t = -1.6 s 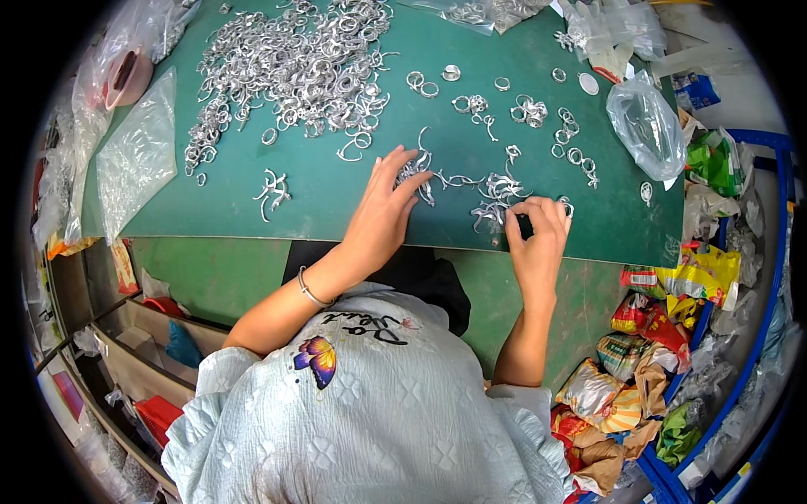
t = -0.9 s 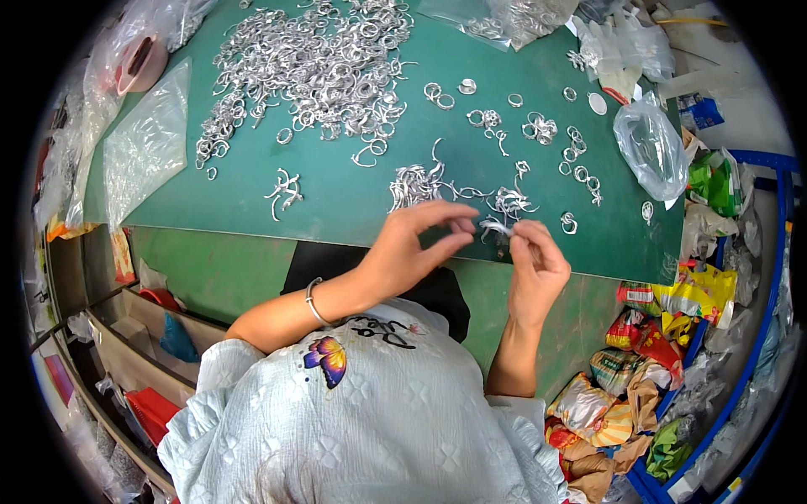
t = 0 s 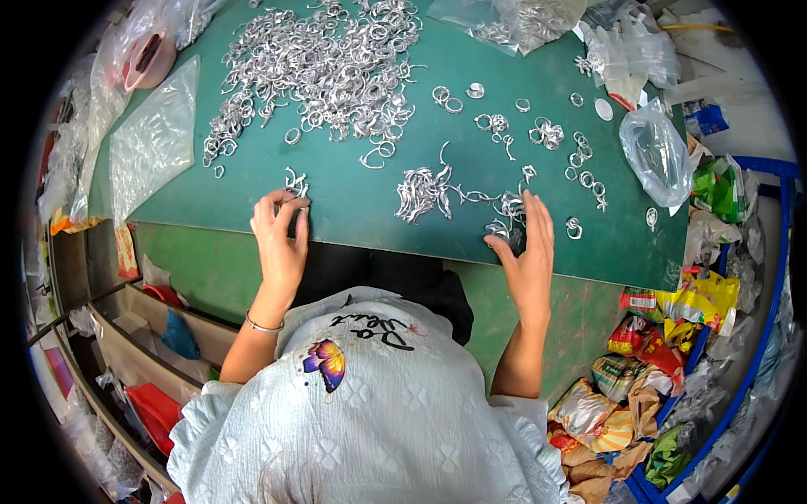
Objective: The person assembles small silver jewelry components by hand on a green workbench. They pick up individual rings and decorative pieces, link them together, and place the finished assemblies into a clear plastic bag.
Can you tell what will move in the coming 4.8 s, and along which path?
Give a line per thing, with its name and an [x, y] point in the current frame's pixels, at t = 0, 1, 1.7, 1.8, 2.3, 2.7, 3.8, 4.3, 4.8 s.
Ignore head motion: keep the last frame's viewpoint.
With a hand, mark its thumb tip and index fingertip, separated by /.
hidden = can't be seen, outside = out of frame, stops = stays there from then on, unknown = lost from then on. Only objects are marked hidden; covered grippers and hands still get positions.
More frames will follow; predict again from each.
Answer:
bunch of curved silver pieces: [422, 193] [434, 190] [436, 186] [435, 181] [447, 161] [456, 168] [423, 179] [447, 225] [445, 218]
small cluster of curved silver pieces: [509, 208] [502, 213] [536, 200] [538, 194] [520, 175] [465, 167] hidden hidden hidden
left hand: [303, 214]/[303, 201] [451, 214]/[461, 187] [452, 182]/[442, 180] [452, 173]/[441, 172] [457, 124]/[459, 136] [456, 144]/[464, 151] [432, 130]/[435, 157] [483, 189]/[489, 204] [468, 176]/[482, 200]
right hand: [487, 237]/[528, 195] [488, 219]/[508, 204] [527, 197]/[527, 196] [533, 191]/[528, 195] [517, 175]/[511, 178] [463, 170]/[465, 152] [502, 206]/[503, 196] [499, 211]/[502, 199] [487, 218]/[492, 206]

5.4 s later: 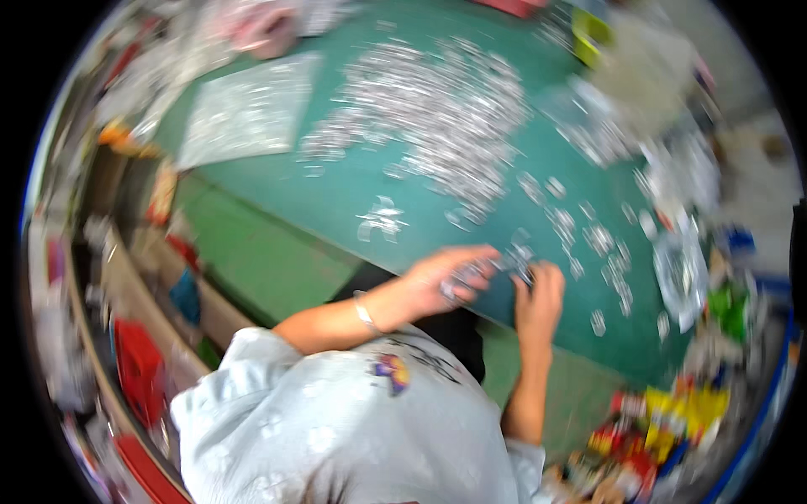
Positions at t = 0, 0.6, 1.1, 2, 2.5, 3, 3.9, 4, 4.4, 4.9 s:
bunch of curved silver pieces: [467, 277] [517, 264] [515, 267] [437, 286] [436, 320] [427, 333] [435, 334] [438, 334] [443, 325] [432, 335]
left hand: [487, 250]/[493, 257] [538, 243]/[539, 258] [536, 277]/[556, 252] [456, 257]/[468, 269] [462, 294]/[470, 314] [458, 317]/[462, 331] [464, 318]/[471, 333] [467, 315]/[474, 332] [467, 302]/[476, 320] [462, 317]/[460, 338]
right hand: [514, 282]/[531, 267] [562, 263]/[567, 259] [507, 278]/[507, 262] [535, 285]/[539, 284] [461, 327]/[461, 317] [482, 277]/[499, 259] [516, 275]/[527, 268] [521, 279]/[525, 274] [467, 315]/[475, 295] [469, 268]/[487, 246]

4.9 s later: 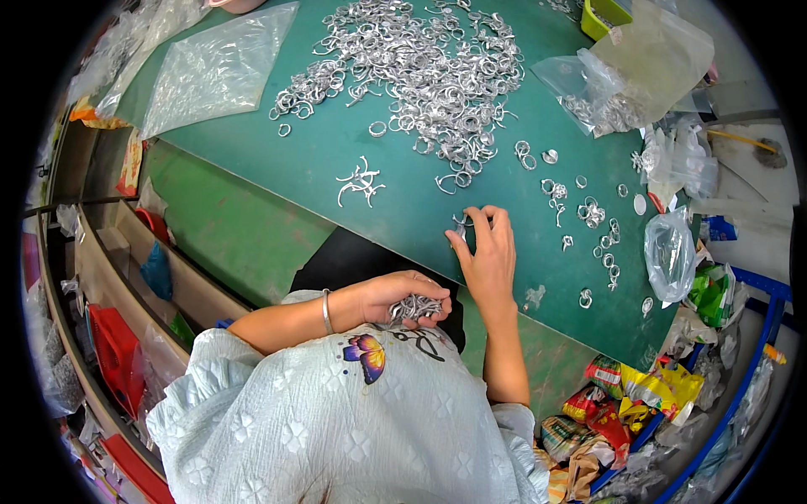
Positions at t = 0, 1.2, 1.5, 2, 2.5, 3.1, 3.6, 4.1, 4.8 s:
bunch of curved silver pieces: [415, 309] [520, 244] [548, 237] [539, 240] [536, 244] [531, 249] [524, 252] [518, 252] [515, 248]
few thin curved silver strips: hidden hidden hidden hidden hidden [644, 251] [623, 254] [600, 248] [617, 265]
left hand: [446, 289]/[444, 311] [546, 225]/[550, 242] [575, 218]/[576, 236] [567, 221]/[568, 237] unknown
right hand: [452, 236]/[471, 212] [623, 277]/[645, 276] [665, 278]/[687, 288] [651, 262]/[658, 254] [641, 234]/[649, 236] [652, 248]/[649, 238] [632, 269]/[629, 236] [616, 272]/[601, 226] [612, 283]/[621, 248]

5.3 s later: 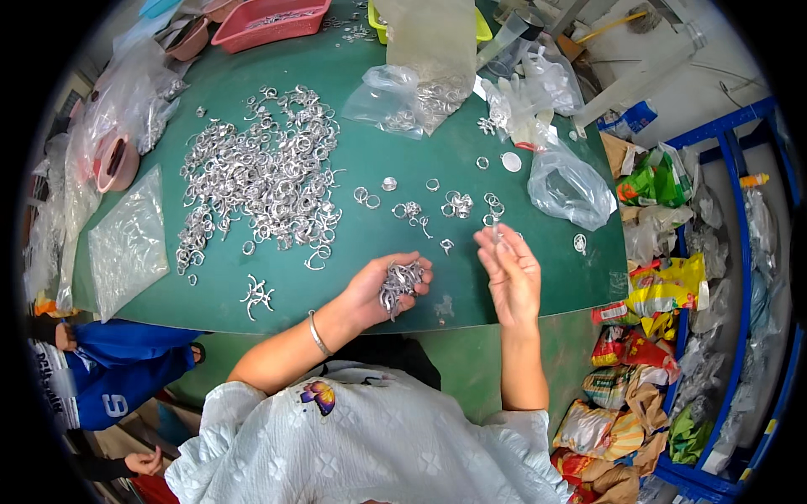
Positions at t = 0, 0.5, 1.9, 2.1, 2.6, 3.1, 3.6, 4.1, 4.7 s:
bunch of curved silver pieces: [400, 285] [421, 280] hidden hidden [523, 179] [541, 181] [560, 183] stops
clear plastic bag with rolled rim: [570, 186] [574, 180] [537, 178] [508, 183] [538, 178] [590, 171] [559, 175] stops
chunky silver ring: [498, 279] [498, 279] [498, 279] [498, 279] [498, 279] [498, 279] [498, 279] [472, 260] [439, 236]
left hand: [413, 251]/[425, 265] [435, 252]/[448, 261] [535, 175]/[541, 165] [483, 173]/[491, 167] [502, 151]/[503, 149] [547, 141]/[552, 126] [399, 191]/[407, 172] [317, 289]/[313, 262] [314, 300]/[309, 279]
right hand: [499, 244]/[496, 224] [541, 199]/[555, 188] [563, 181]/[564, 168] [508, 215]/[529, 190] [529, 255]/[546, 237] [587, 204]/[588, 203] [517, 268]/[532, 256] [512, 258]/[526, 243] [448, 242]/[443, 227]

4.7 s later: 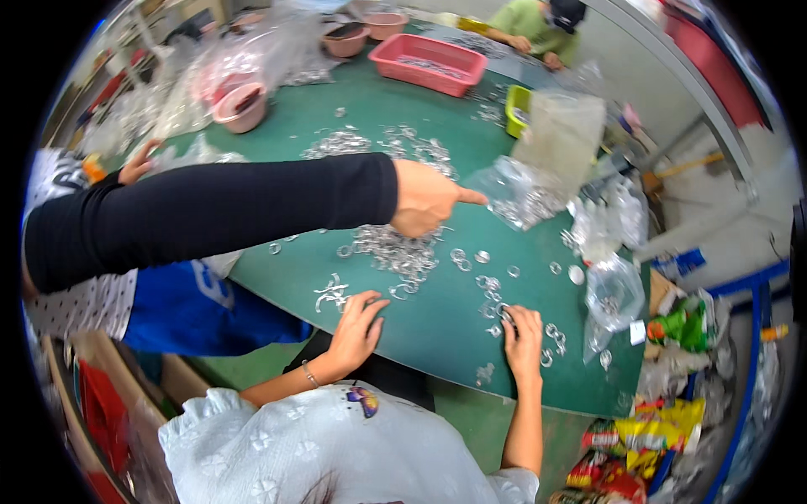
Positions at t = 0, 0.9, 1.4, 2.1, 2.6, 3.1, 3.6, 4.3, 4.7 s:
spiky silver ornament: [569, 238] hidden hidden [357, 211] hidden hidden hidden hidden hidden
large pile of silver rings: [391, 208] [391, 208] [391, 208] [391, 208] [391, 208] [391, 208] [378, 186] [389, 188] [389, 188]
left hand: [379, 321]/[386, 302] [376, 317]/[382, 299] [380, 316]/[387, 302] [393, 313]/[396, 302] [390, 318]/[397, 306] [344, 311]/[337, 283] [317, 240]/[302, 210] [316, 271]/[328, 259] [272, 391]/[276, 392]
right hand: [507, 323]/[508, 310] [543, 234]/[553, 229] [565, 241]/[567, 236] [374, 200]/[363, 188] [406, 210]/[392, 195] [386, 311]/[383, 287] [395, 266]/[389, 252] [425, 336]/[423, 329] [430, 406]/[433, 399]

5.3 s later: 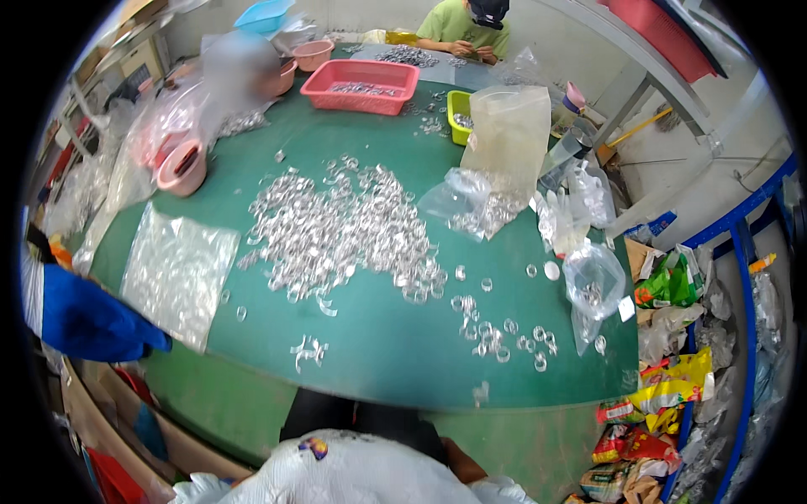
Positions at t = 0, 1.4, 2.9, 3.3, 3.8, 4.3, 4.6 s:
silver ring with decorative top: hidden hidden hidden hidden [324, 328] [376, 357] [366, 349]
left hand: [288, 435]/[292, 438] [304, 370]/[291, 345] [305, 357]/[304, 343] [308, 302]/[303, 284] [320, 339]/[318, 330] [297, 355]/[288, 328] [300, 350]/[293, 326]
right hand: [436, 416]/[424, 424] [470, 378]/[458, 366] [414, 306]/[416, 289] [344, 303]/[343, 284] [327, 337]/[326, 324] [381, 356]/[383, 346] [361, 345]/[361, 324]

